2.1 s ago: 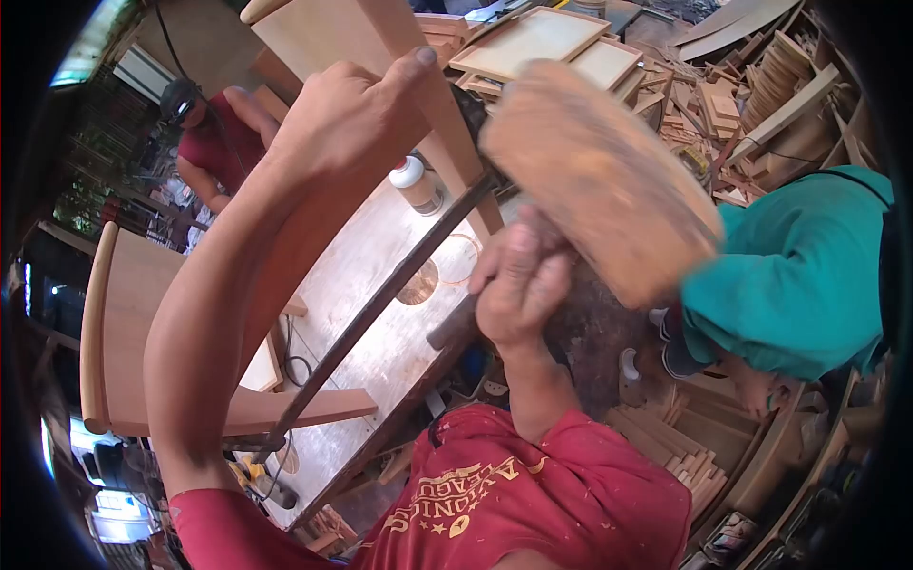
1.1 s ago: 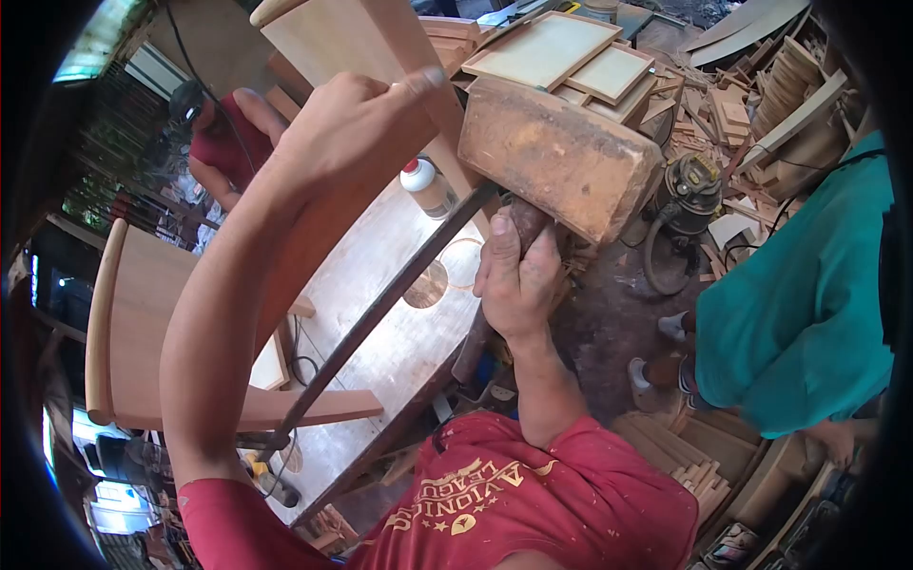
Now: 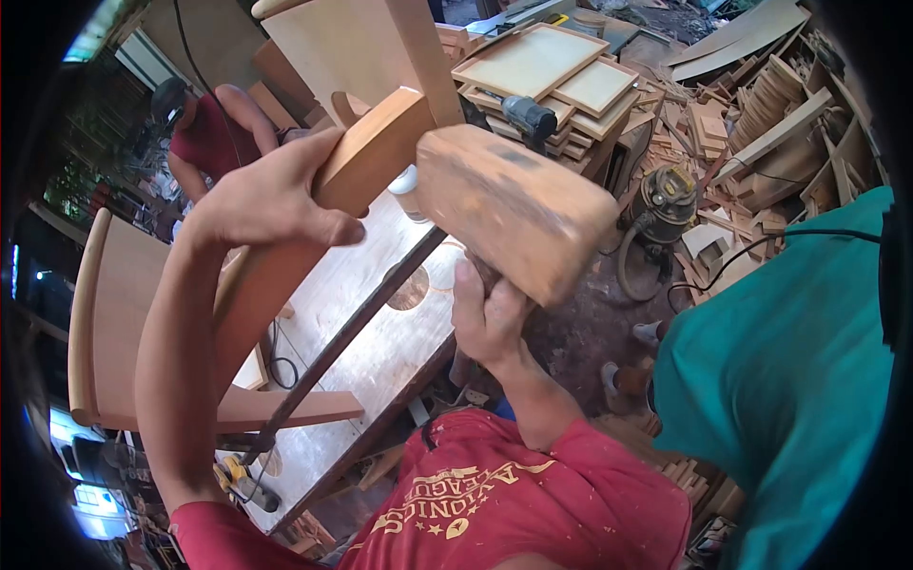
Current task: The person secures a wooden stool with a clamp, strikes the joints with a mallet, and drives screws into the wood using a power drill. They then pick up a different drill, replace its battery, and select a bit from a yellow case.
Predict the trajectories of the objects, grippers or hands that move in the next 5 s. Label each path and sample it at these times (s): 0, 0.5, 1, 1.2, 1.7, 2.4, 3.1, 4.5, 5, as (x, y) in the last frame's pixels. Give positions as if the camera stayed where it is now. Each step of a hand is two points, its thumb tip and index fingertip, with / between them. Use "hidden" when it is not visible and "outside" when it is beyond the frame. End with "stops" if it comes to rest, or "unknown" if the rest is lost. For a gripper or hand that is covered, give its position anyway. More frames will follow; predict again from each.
wooden mallet: (514, 214) (474, 231) (599, 84) (607, 73) (655, 267) (654, 231) (602, 91) (407, 93) (513, 206)
left hand: (345, 232)/(350, 149) (386, 220)/(363, 143) (332, 240)/(290, 197) (303, 263)/(265, 233) (340, 187)/(291, 176) (414, 160)/(366, 106) (317, 210)/(294, 188) (302, 208)/(296, 202) (347, 222)/(292, 154)
right hand: (462, 272)/(475, 234) (447, 277)/(440, 263) (557, 214)/(540, 165) (554, 216)/(544, 146) (584, 305)/(586, 281) (597, 292)/(601, 274) (558, 208)/(564, 169) (271, 58)/(343, 9) (459, 260)/(464, 243)

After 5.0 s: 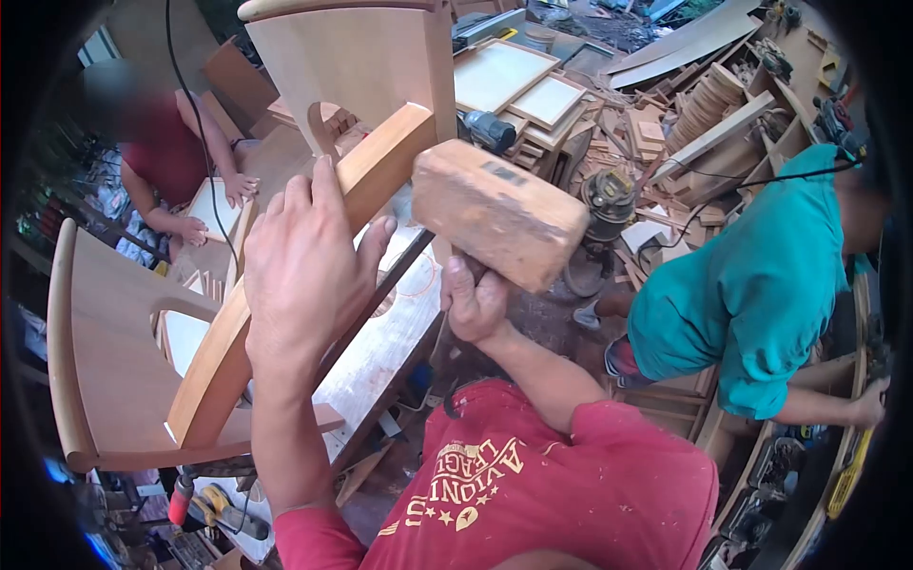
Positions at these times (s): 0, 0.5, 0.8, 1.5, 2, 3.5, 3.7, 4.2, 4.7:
wooden mallet: (499, 214) (496, 251) (471, 257) (598, 206) (570, 158) (323, 328) (324, 333) (332, 329) (335, 323)
left hand: (373, 228)/(319, 161) (374, 260)/(329, 158) (373, 259)/(330, 161) (431, 139)/(393, 98) (391, 211)/(371, 172) (203, 439)/(167, 436) (253, 496)/(256, 509) (338, 454)/(335, 432) (406, 405)/(407, 403)
right hand: (454, 261)/(456, 247) (447, 273)/(443, 251) (459, 288)/(449, 280) (550, 210)/(544, 209) (538, 196)/(530, 199) (368, 331)/(342, 312) (374, 324)/(350, 303) (464, 327)/(447, 319) (514, 192)/(519, 174)

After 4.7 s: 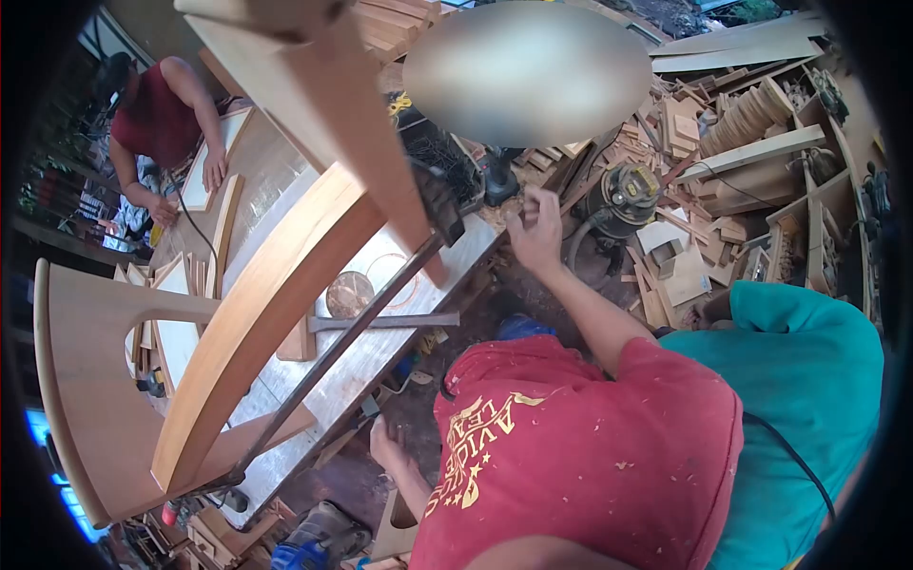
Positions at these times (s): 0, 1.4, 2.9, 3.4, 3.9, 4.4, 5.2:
grey cordless impact driver: (499, 171) (492, 143) (616, 151) (631, 168) (606, 94) (549, 52) (553, 38)
black screw: hidden hidden (471, 113) (462, 139) (431, 121) (402, 149) (403, 141)
left hand: (375, 419)/(377, 413) (446, 157)/(430, 149) (480, 129)/(480, 111) (478, 154)/(475, 131) (469, 131)/(429, 112) (433, 149)/(388, 142) (432, 138)/(390, 134)
right hand: (516, 216)/(526, 194) (472, 175)/(477, 156) (583, 197)/(559, 180) (593, 213)/(576, 194) (580, 158)/(548, 145) (545, 120)/(514, 113) (544, 104)/(506, 96)

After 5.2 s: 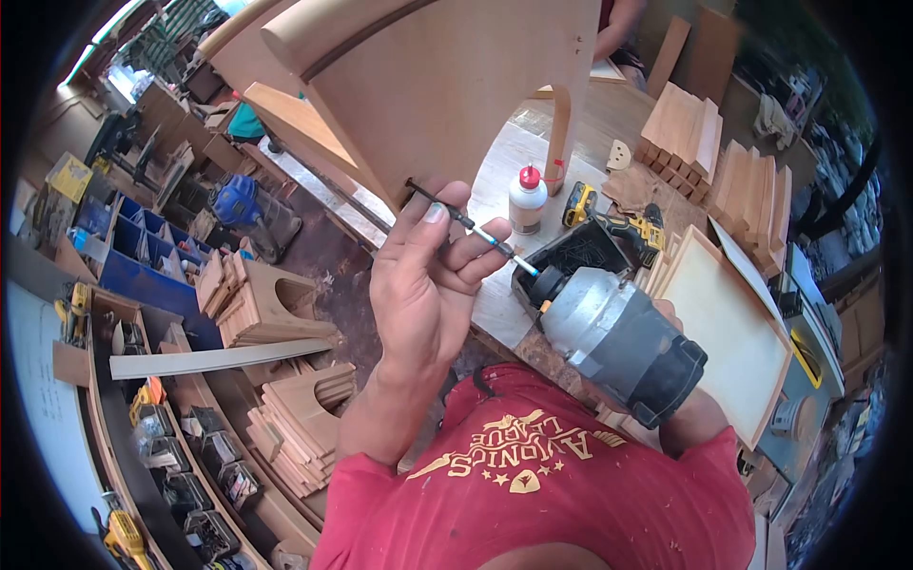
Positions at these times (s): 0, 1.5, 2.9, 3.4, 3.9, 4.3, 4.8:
grey cordless impact driver: (616, 342) (625, 348) (611, 350) (613, 362) (617, 370) (616, 350) (600, 351)
left hand: (424, 215)/(441, 182) (313, 115)/(335, 108) (244, 62)/(217, 80) (247, 51)/(238, 63) (246, 51)/(236, 61) (244, 59)/(236, 64) (244, 64)/(235, 68)
right hand: (574, 359)/(570, 308) (576, 364)/(574, 308) (571, 358)/(574, 296) (566, 347)/(576, 302) (566, 351)/(576, 304) (567, 343)/(579, 301) (546, 353)/(562, 303)

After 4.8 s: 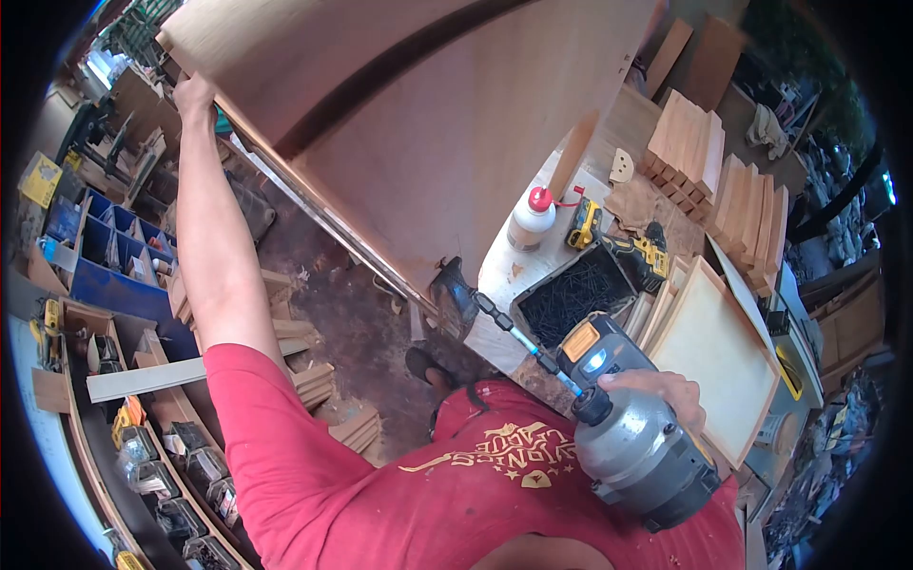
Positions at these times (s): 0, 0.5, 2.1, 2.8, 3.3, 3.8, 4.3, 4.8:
grey cordless impact driver: (638, 442) (646, 437) (647, 386) (666, 382) (678, 379) (647, 387) (647, 381) (657, 348)
right hand: (581, 438)/(603, 390) (589, 439)/(609, 380) (582, 365)/(588, 330) unknown

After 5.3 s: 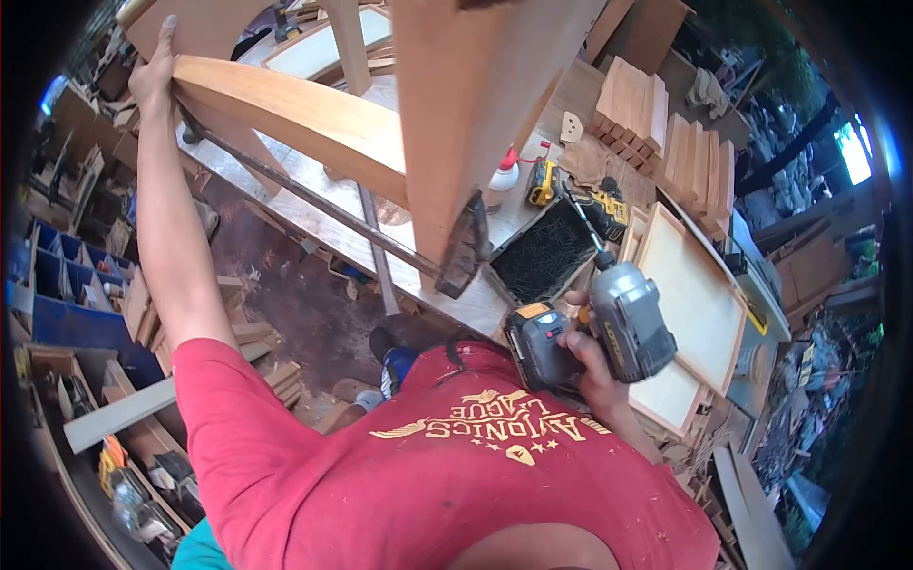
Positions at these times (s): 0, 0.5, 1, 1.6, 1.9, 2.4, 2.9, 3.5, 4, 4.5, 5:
long bar clamp with red handle: (314, 199) (314, 199) (314, 199) (314, 199) (292, 173) (288, 179) (309, 208) (277, 275) (243, 188) (247, 171) (230, 215)
grey cordless impact driver: (613, 328) (501, 306) (467, 261) (420, 201) (438, 199) stops
left hand: (174, 20)/(163, 40) (184, 184)/(191, 179) (207, 197)/(221, 189) (170, 194)/(159, 183) (160, 95)/(146, 75) (164, 91)/(167, 85) (181, 102)/(185, 91) (185, 188)/(187, 184) (167, 284)/(166, 284) (185, 267)/(184, 270) (172, 171)/(182, 165)
right hand: (573, 330)/(581, 298) (495, 272)/(518, 246) (499, 209)/(518, 182) (406, 193)/(420, 160) (439, 206)/(457, 184) (317, 249)/(346, 233) (313, 229)/(321, 221) (167, 217)/(163, 209) (200, 152)/(212, 143) (202, 132)/(212, 130) (194, 207)/(199, 208)

